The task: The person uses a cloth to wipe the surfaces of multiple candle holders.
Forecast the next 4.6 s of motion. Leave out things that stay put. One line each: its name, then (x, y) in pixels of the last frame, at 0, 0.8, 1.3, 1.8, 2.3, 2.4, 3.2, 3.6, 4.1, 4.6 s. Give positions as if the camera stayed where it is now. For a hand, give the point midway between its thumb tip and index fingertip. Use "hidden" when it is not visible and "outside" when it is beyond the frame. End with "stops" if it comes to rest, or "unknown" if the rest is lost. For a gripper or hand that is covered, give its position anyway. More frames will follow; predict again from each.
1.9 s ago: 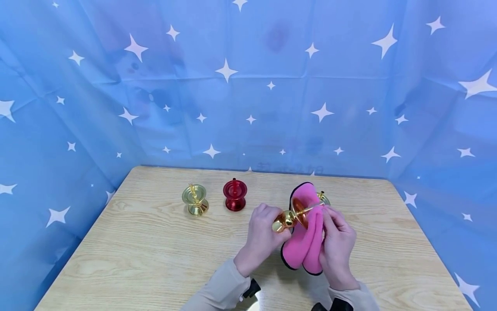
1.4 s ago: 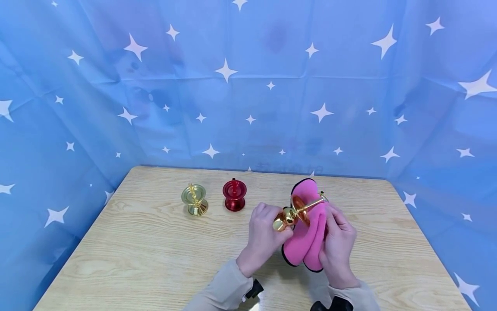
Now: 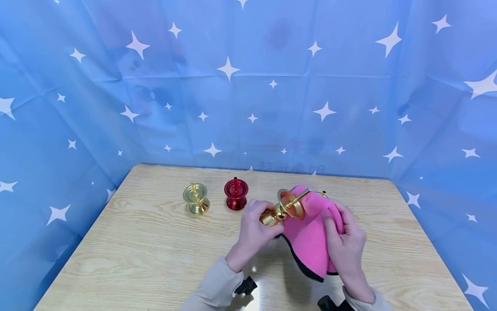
gold candle holder: (284, 209) (287, 212) (285, 212) (284, 215) (285, 215) (284, 214) (284, 204) (287, 200) (292, 203) (295, 201)
pink cloth with black edging: (312, 233) (311, 251) (309, 247) (308, 244) (300, 255) (300, 254) (288, 250) stops
right hand: (331, 209) (312, 219) (313, 221) (311, 217) (307, 223) (308, 224) (302, 216) (304, 215) (310, 213) (312, 212)

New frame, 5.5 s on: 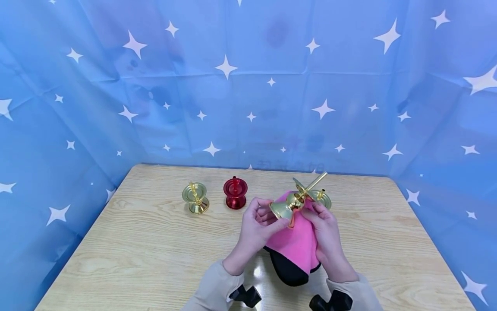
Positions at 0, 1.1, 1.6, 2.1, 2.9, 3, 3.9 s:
gold candle holder: (296, 199) (286, 189) (290, 195) (286, 193) (286, 193) (285, 192) (283, 189)
left hand: (287, 213) (277, 202) (279, 206) (278, 205) stops
right hand: (307, 206) (297, 213) (299, 203) (300, 206) (292, 211) (292, 212) (300, 204)

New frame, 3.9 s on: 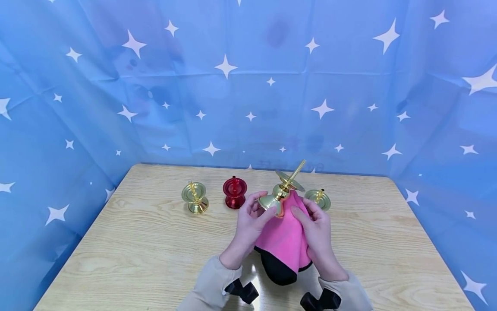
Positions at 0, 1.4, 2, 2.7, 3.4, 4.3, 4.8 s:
gold candle holder: (283, 188) (274, 198) stops
pink cloth with black edging: (285, 238) (301, 239) (310, 239) (310, 239) (310, 240) (306, 238) (305, 238)
left hand: (278, 201) (282, 203) (281, 205) (281, 205) (282, 207) (255, 206) (240, 200)
right hand: (299, 204) (315, 206) (328, 205) (331, 206) (330, 207) (326, 206) (322, 207)

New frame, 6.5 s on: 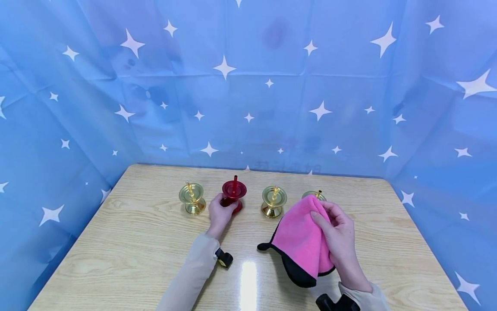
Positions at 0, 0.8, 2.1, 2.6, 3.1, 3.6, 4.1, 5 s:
red candle holder: (233, 194) (245, 201) (266, 209) (271, 212) (269, 211) (262, 210) (267, 209) (269, 206)
pink cloth with black edging: (301, 240) (295, 237) hidden (287, 236) (285, 235) (293, 225) (283, 234) (298, 225)
left hand: (241, 200) (248, 208) (266, 214) (270, 214) (269, 215) (261, 214) (267, 214) (269, 211)

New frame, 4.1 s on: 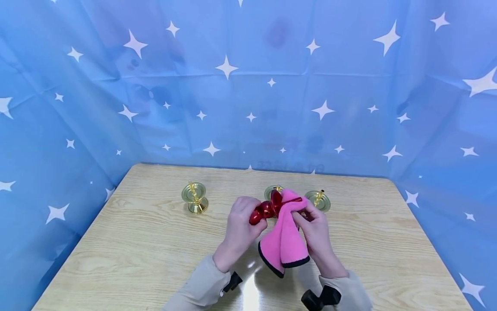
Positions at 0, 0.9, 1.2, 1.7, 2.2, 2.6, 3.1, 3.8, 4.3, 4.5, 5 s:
red candle holder: (269, 208) (271, 206) (272, 204) (268, 201) (272, 203) (272, 205) (272, 206) (279, 217) (273, 210) stops
pink cloth with black edging: (285, 234) (300, 224) (288, 231) (292, 224) (292, 222) (291, 231) (292, 229) (293, 220) (293, 240) (289, 248) (292, 239)
left hand: (269, 213) (271, 211) (273, 210) (270, 208) (272, 209) (271, 210) (273, 210) (280, 223) (273, 214) stops
right hand: (298, 209) (319, 202) (305, 204) (309, 205) (304, 206) (300, 213) (302, 214) (307, 212) (301, 218) stops

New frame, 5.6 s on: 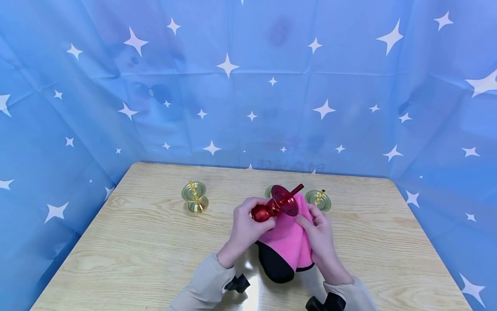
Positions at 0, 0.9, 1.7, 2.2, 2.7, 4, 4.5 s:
red candle holder: (276, 206) (285, 210) (292, 206) (288, 198) (284, 193) stops
pink cloth with black edging: (287, 239) (282, 251) (286, 247) (285, 246) (285, 237) (281, 241) (279, 245)
left hand: (278, 212) (282, 216) (286, 216) (282, 208) (278, 203) stops
right hand: (301, 210) (297, 216) (304, 212) (301, 214) (297, 213) (290, 213) (286, 211)

